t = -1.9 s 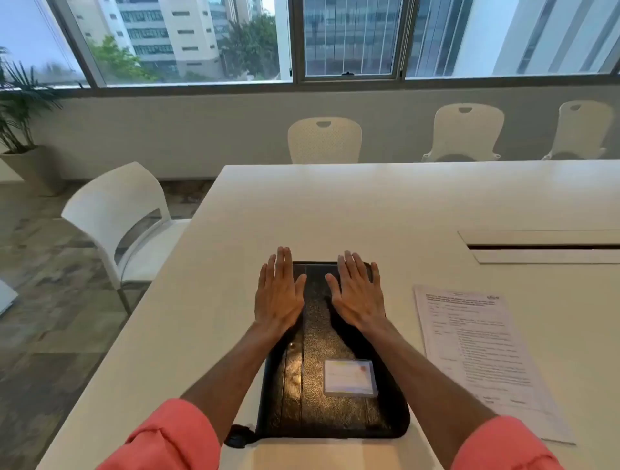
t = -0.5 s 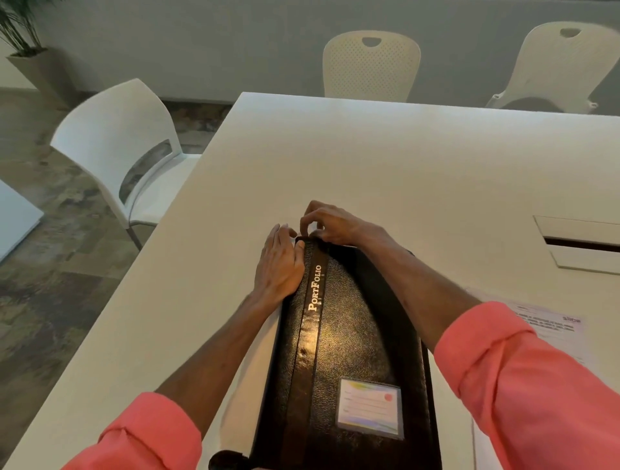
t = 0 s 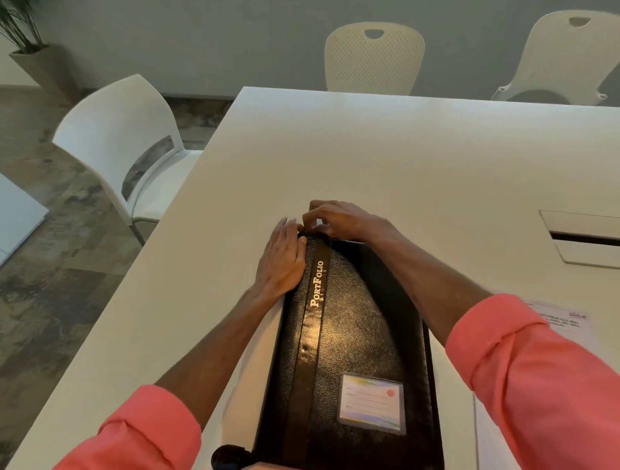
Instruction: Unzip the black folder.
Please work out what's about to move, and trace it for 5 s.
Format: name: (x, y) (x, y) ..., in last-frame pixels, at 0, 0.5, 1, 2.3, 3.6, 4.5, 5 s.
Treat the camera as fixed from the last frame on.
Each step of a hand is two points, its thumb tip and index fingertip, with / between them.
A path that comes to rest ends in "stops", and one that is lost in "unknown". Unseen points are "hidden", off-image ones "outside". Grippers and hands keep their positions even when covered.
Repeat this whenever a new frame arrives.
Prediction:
left hand: (301, 237)/(299, 227) (301, 239)/(300, 234) (301, 238)/(300, 232) (407, 255)/(403, 244) (425, 357)/(439, 331) (419, 341)/(429, 313) (355, 349)/(361, 309)
right hand: (313, 229)/(311, 230) (364, 233)/(364, 235) (410, 240)/(409, 243) (441, 296)/(438, 294) (437, 369)/(438, 356) outside outside

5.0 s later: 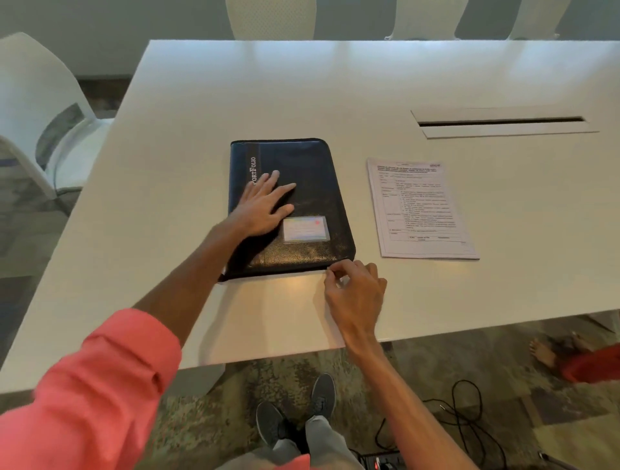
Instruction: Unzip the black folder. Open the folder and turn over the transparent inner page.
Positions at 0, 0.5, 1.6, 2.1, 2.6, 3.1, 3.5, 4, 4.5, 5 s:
black zippered portfolio folder: (287, 204) (286, 203) (286, 203) (287, 203) (285, 202) (287, 204) (290, 205) (281, 191) (238, 203) (230, 212)
transparent plastic sleeve page: hidden hidden hidden hidden hidden hidden hidden (300, 224) (205, 176) (173, 193)
left hand: (291, 206)/(291, 181) (251, 228)/(247, 197) (253, 228)/(247, 197) (252, 227)/(246, 197) (255, 217)/(240, 192) (270, 222)/(244, 192) (274, 212)/(248, 187) (258, 137)/(240, 119) (166, 132)/(154, 77) (120, 180)/(82, 133)
right hand: (330, 274)/(331, 271) (295, 279)/(299, 277) (233, 290)/(234, 289) (206, 295)/(218, 292) (316, 223)/(318, 218) (340, 212)/(348, 208) (343, 203)/(346, 204) (296, 126)/(282, 133) (234, 174)/(222, 150) (166, 234)/(171, 185)

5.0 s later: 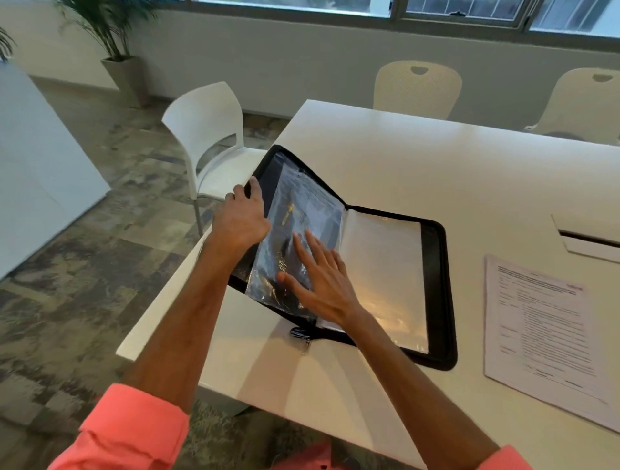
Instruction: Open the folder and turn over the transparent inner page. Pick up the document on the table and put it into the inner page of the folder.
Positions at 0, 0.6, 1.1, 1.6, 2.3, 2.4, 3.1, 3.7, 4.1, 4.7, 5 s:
transparent plastic sleeve page: (295, 237) (294, 241) (348, 258) (385, 276) (432, 288) stops
printed paper document: (544, 334) (544, 334) (544, 334) (544, 334) (544, 334) (544, 334) (546, 337) (552, 335) (570, 301) (619, 244) (597, 252)
left hand: (263, 217)/(252, 175) (251, 234)/(235, 219) (273, 230)/(257, 209) (347, 238)/(337, 211) (497, 293)/(489, 263) (506, 298)/(496, 269) (511, 296)/(494, 282) (510, 297)/(497, 283) (527, 268)/(487, 245) (557, 229)/(557, 216) (537, 255)/(537, 244)
right hand: (282, 274)/(299, 232) (271, 285)/(283, 278) (364, 265)/(364, 264) (431, 282)/(428, 290) (541, 322)/(542, 322) (556, 323)/(556, 324) (587, 331)/(589, 342) (600, 342)/(601, 333) outside outside (607, 287)/(596, 279)

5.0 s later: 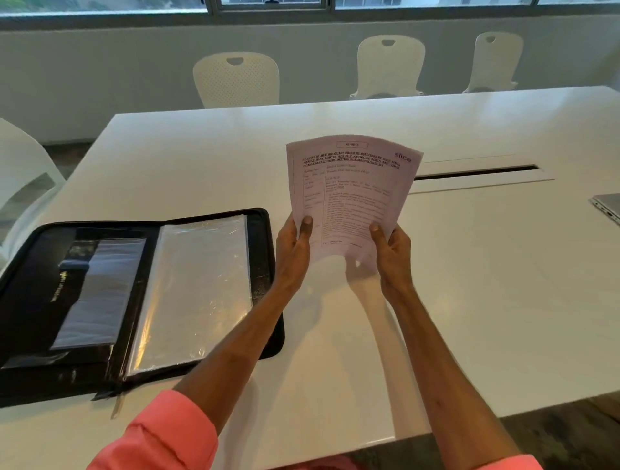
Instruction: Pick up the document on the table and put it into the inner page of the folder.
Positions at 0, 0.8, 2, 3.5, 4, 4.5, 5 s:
transparent plastic sleeve page: (196, 288) (196, 288) (185, 286) (174, 279) (181, 283) stops
printed paper document: (349, 199) (253, 222) (233, 145) (212, 123) (193, 124) (190, 138) (203, 171)
left hand: (310, 217)/(313, 206) (215, 222)/(227, 217) (186, 236)/(192, 224) (196, 241)/(190, 206) (200, 241)/(206, 228) (198, 236)/(198, 225) (191, 223)/(190, 222)
right hand: (371, 225)/(368, 220) (286, 212)/(286, 209) (252, 163)/(255, 159) (233, 143)/(239, 142) (221, 143)/(222, 142) (217, 150)/(218, 151) (226, 167)/(227, 167)

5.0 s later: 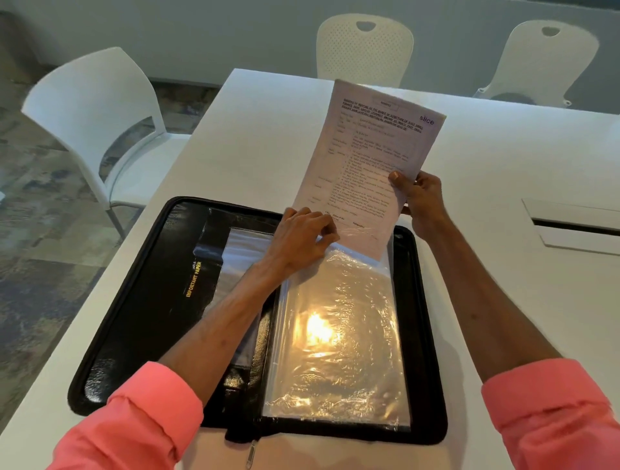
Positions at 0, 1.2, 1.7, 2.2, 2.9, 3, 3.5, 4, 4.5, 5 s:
printed paper document: (366, 174) (360, 174) (361, 174) (350, 164) (353, 165) (353, 165) (352, 191) (349, 203) (348, 205) (344, 236)
left hand: (334, 233)/(330, 230) (298, 218)/(297, 217) (298, 217)/(297, 214) (293, 218)/(293, 215) (293, 223)/(298, 213) (297, 222)/(299, 216) (339, 227)/(336, 222) (347, 227)/(342, 229) (390, 226)/(382, 226) (367, 235)/(356, 229)
right hand: (392, 174)/(389, 173) (390, 173)/(386, 170) (388, 175)/(386, 171) (378, 164)/(375, 158) (383, 164)/(381, 159) (382, 164)/(380, 160) (377, 184)/(375, 179) (376, 198)/(373, 191) (377, 200)/(373, 190) (375, 209)/(371, 202)

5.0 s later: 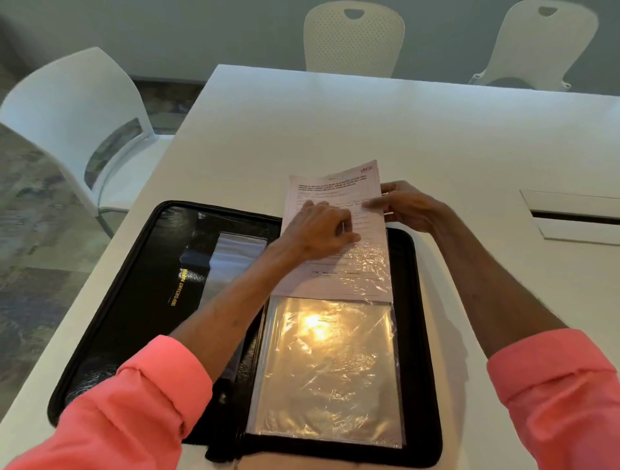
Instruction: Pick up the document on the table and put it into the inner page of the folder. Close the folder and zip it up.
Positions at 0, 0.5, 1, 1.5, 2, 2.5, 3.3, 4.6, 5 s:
black zippered portfolio folder: (256, 325) (256, 325) (256, 325) (256, 325) (256, 325) (256, 325) (256, 325) (251, 346) (231, 393)
printed paper document: (334, 237) (332, 240) (333, 264) (331, 296) (330, 315) (329, 334) stops
left hand: (358, 236)/(346, 230) (316, 235)/(316, 229) (322, 234)/(321, 228) (325, 232)/(320, 225) (323, 228)/(319, 223) (322, 227)/(320, 224) (327, 235)/(325, 218) (105, 307)/(94, 285) (51, 299)/(74, 277)
right hand: (365, 207)/(361, 200) (363, 187)/(359, 174) (356, 197)/(355, 192) (357, 217)/(352, 216) (339, 233)/(349, 230) (349, 245)/(352, 242) (358, 230)/(356, 227) (188, 319)/(192, 280) (166, 323)/(182, 273)

